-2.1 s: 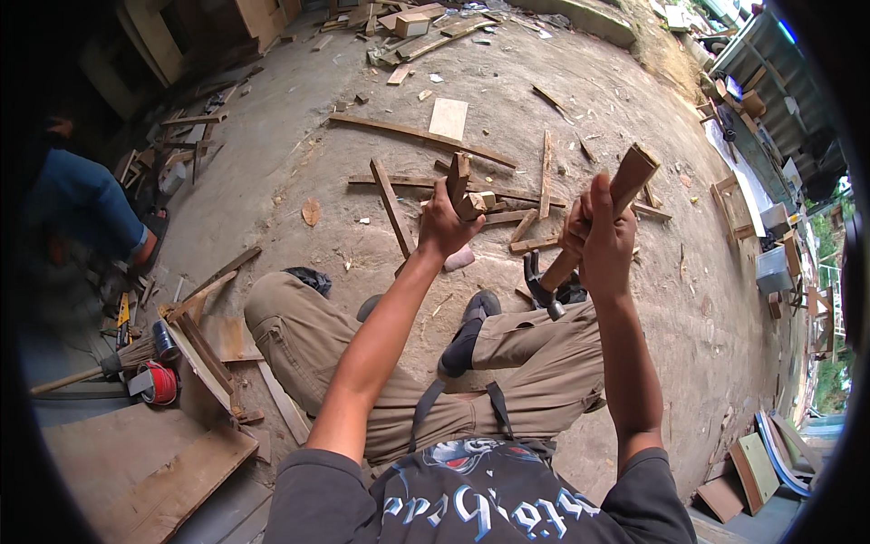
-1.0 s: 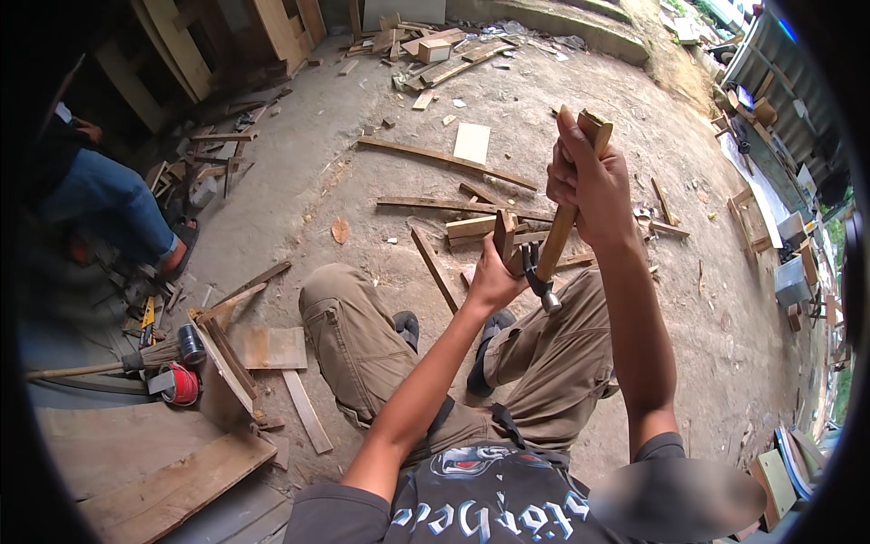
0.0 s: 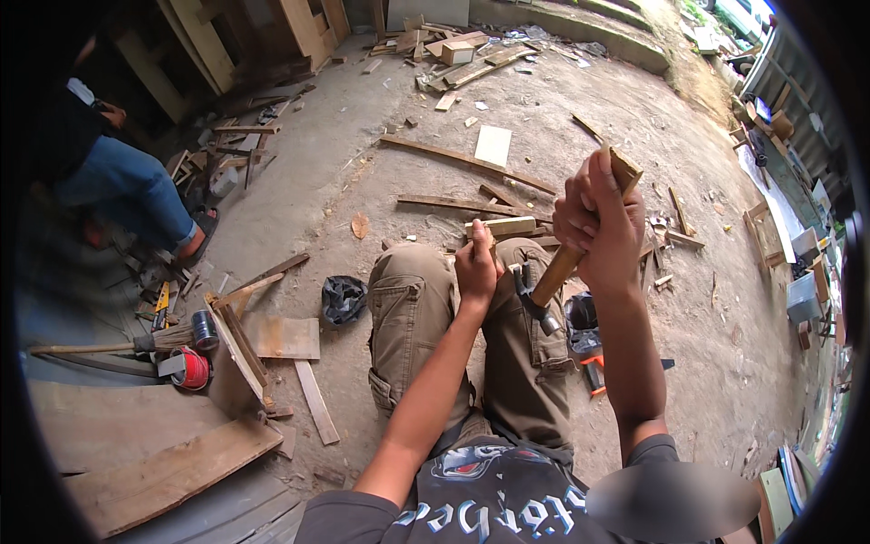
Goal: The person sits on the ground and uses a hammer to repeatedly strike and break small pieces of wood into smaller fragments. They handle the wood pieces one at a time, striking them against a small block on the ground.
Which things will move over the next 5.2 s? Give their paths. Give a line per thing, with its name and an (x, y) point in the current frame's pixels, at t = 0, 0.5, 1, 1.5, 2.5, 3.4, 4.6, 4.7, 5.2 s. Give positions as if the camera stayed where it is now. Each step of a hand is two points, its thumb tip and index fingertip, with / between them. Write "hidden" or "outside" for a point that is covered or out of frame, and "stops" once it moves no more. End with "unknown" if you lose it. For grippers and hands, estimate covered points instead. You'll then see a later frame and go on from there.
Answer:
claw hammer with wooden handle: (567, 258) (593, 217) (575, 197) (562, 185) (531, 207) (570, 261) (545, 255) (536, 263) (542, 277)
wooden frame piece of joined slats: (480, 265) (489, 273) (483, 275) (484, 270) (500, 291) (483, 253) (473, 241) (470, 240) (493, 247)
left hand: (474, 221)/(497, 256) (512, 276)/(501, 263) (489, 284)/(477, 285) (494, 270)/(492, 286) (494, 243)/(514, 285) (509, 258)/(509, 259) (498, 250)/(501, 257) (497, 250)/(500, 256) (514, 259)/(514, 261)
right hand: (599, 148)/(592, 199) (637, 111)/(632, 144) (614, 90)/(607, 123) (631, 110)/(613, 144) (585, 213)/(569, 226) (650, 218)/(630, 248) (526, 247)/(529, 246) (515, 254)/(517, 249) (524, 256)/(524, 253)

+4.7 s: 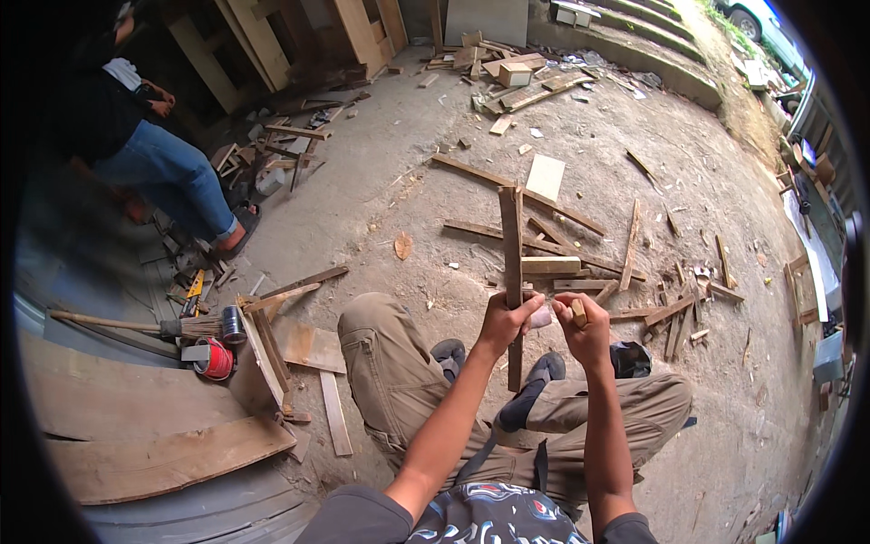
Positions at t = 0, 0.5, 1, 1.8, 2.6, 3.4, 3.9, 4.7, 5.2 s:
claw hammer with wooden handle: (578, 317) (582, 330) (659, 328) (640, 356) (575, 325) (604, 321) (599, 328) (579, 343) (550, 354)
wooden frame piece of joined slats: (514, 286) (536, 294) (550, 294) (544, 306) (514, 300) (520, 311) (537, 314) (533, 276) (494, 304)
left hand: (541, 299)/(542, 306) (556, 309)/(555, 310) (574, 300)/(561, 306) (566, 306)/(554, 316) (502, 289)/(533, 312) (547, 312)/(532, 302) (542, 319)/(545, 299) (481, 274)/(435, 244) (444, 279)/(470, 284)
right hand: (558, 306)/(561, 300) (566, 306)/(567, 304) (649, 314)/(651, 314) (644, 356)/(647, 358) (632, 255)/(607, 291) (618, 294)/(604, 303) (604, 293)/(604, 287) (624, 312)/(616, 321) (576, 328)/(570, 335)

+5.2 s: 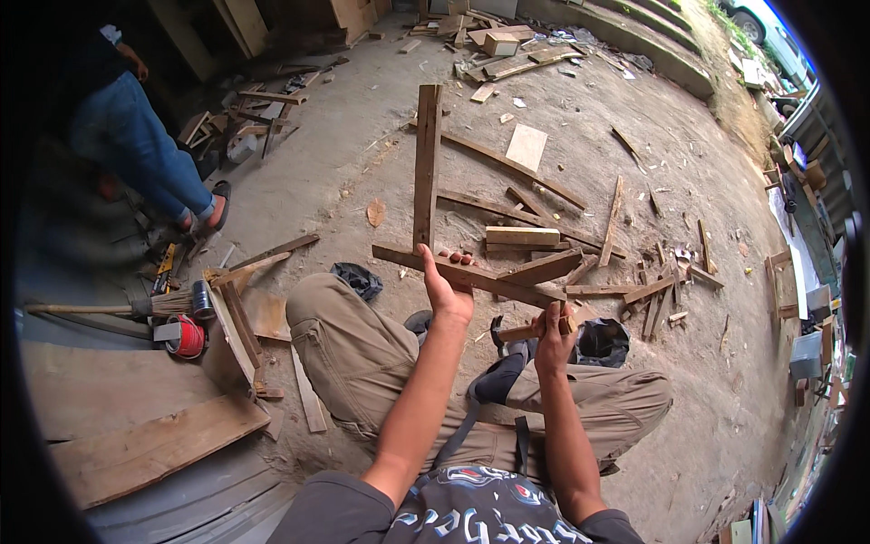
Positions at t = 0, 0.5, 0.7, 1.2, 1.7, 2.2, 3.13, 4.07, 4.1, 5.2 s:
claw hammer with wooden handle: (527, 330) (544, 322) (555, 296) (553, 312) (559, 325) (544, 304) (509, 348) (549, 339) (551, 340) (569, 267)
wooden frame piece of joined slats: (469, 276) (442, 285) (446, 291) (448, 282) (452, 288) (466, 306) (478, 300) (540, 299) (542, 300) (544, 247)
left hand: (416, 248)/(444, 254) (386, 260)/(414, 261) (397, 261)/(424, 265) (415, 265)/(446, 264) (426, 266)/(455, 270) (451, 254)/(483, 265) (451, 260)/(484, 270) (370, 172)/(397, 179) (377, 172)/(402, 181) (505, 241)/(508, 223)
right hand: (555, 305)/(548, 311) (591, 299)/(568, 293) (599, 278)/(574, 275) (568, 290)/(562, 294) (561, 321)/(559, 330) (532, 328)/(533, 318) (505, 331)/(496, 333) (549, 318)/(543, 315) (550, 318)/(545, 313) (555, 267)/(558, 263)

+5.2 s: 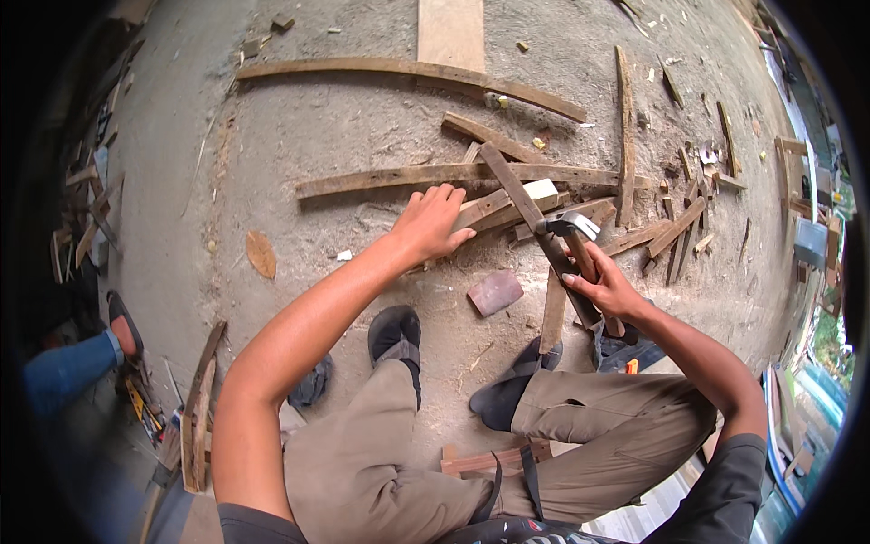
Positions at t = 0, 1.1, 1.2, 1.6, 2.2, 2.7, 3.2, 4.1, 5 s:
claw hammer with wooden handle: (587, 267) (554, 338) (552, 329) (557, 318) (586, 316) (567, 317) (569, 324) (558, 328) (602, 361)
wooden frame piece of joined slats: (538, 228) (518, 201) (519, 197) (506, 187) (506, 232) (497, 245) (537, 248) (519, 241) (519, 245)
left hand: (471, 235)/(463, 193) (521, 228)/(538, 213) (519, 220)/(536, 206) (508, 207)/(526, 189) (512, 252)/(531, 237) (506, 278)/(528, 265) (515, 240)/(546, 210) (519, 254)/(532, 232) (517, 257)/(528, 227)
right hand: (566, 277)/(566, 251) (551, 326)/(549, 325) (552, 316)/(547, 316) (568, 300)/(556, 305) (585, 294)/(582, 298) (557, 305)/(565, 308) (562, 308)/(570, 309) (548, 322)/(554, 312) (587, 366)/(590, 332)

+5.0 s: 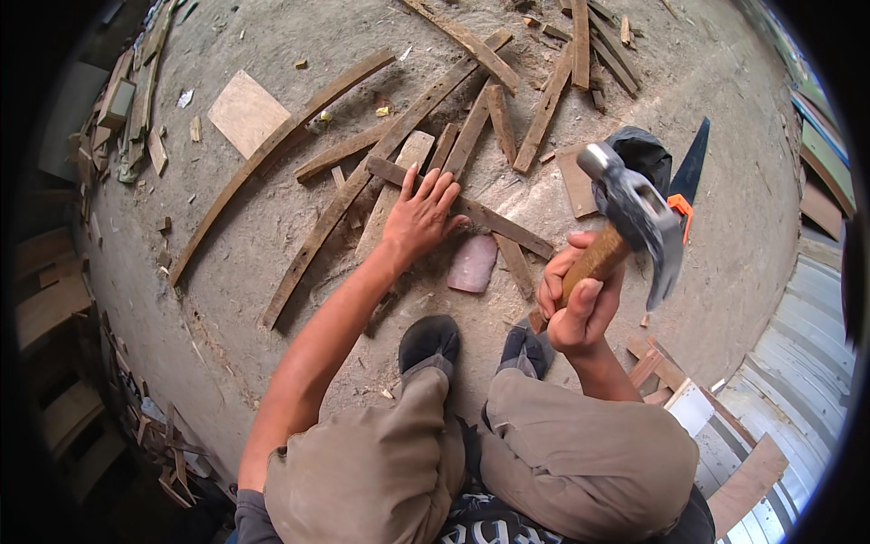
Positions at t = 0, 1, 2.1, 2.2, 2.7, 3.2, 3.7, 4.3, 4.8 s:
claw hammer with wooden handle: (598, 256) (593, 276) (525, 274) (511, 285) (515, 263) (517, 263) (519, 264) (506, 272) (526, 260)
right hand: (577, 279)/(560, 234) (575, 309)/(539, 258) (529, 301)/(509, 292) (513, 284)/(497, 298) (522, 259)/(501, 276) (518, 267)/(503, 280) (530, 265)/(505, 279) (517, 283)/(499, 300) (522, 276)/(507, 299)

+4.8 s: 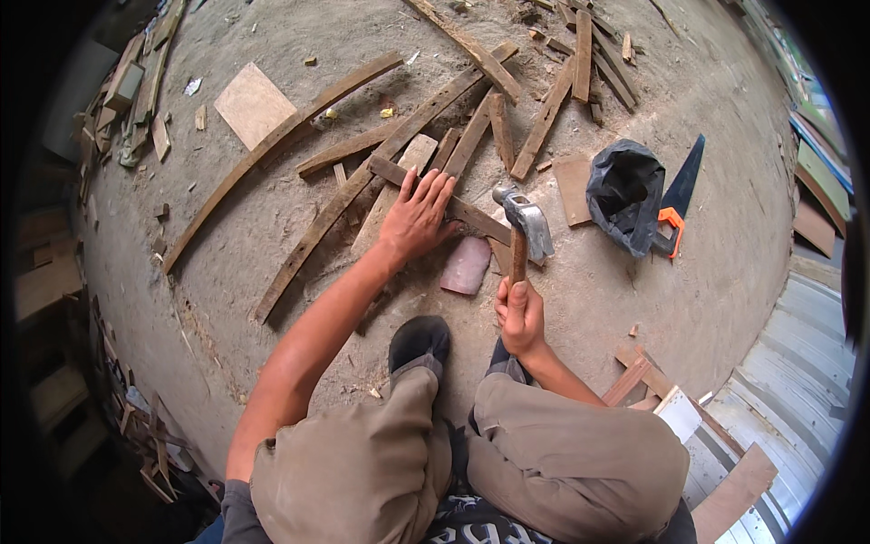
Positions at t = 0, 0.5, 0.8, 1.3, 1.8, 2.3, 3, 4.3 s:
claw hammer with wooden handle: (518, 264) (638, 273) (666, 251) (544, 304) (557, 276) (553, 291) (561, 303) (544, 310)
wooden frame piece of joined slats: (458, 208) (463, 176) (391, 141) (432, 217) (459, 254) (456, 267) (454, 285) (442, 299)
left hand: (457, 224)/(451, 181) (434, 183)/(436, 152) (401, 119)/(401, 131) (415, 190)/(447, 226) (449, 235)/(472, 268) (468, 279)/(469, 288) (458, 318)/(462, 307) (449, 334)/(451, 322)
right hand: (514, 279)/(497, 302) (634, 287)/(612, 270) (661, 263)/(652, 239) (587, 343)/(536, 289) (532, 304)/(546, 290) (545, 318)/(551, 298) (558, 317)/(560, 299) (612, 342)/(599, 354)

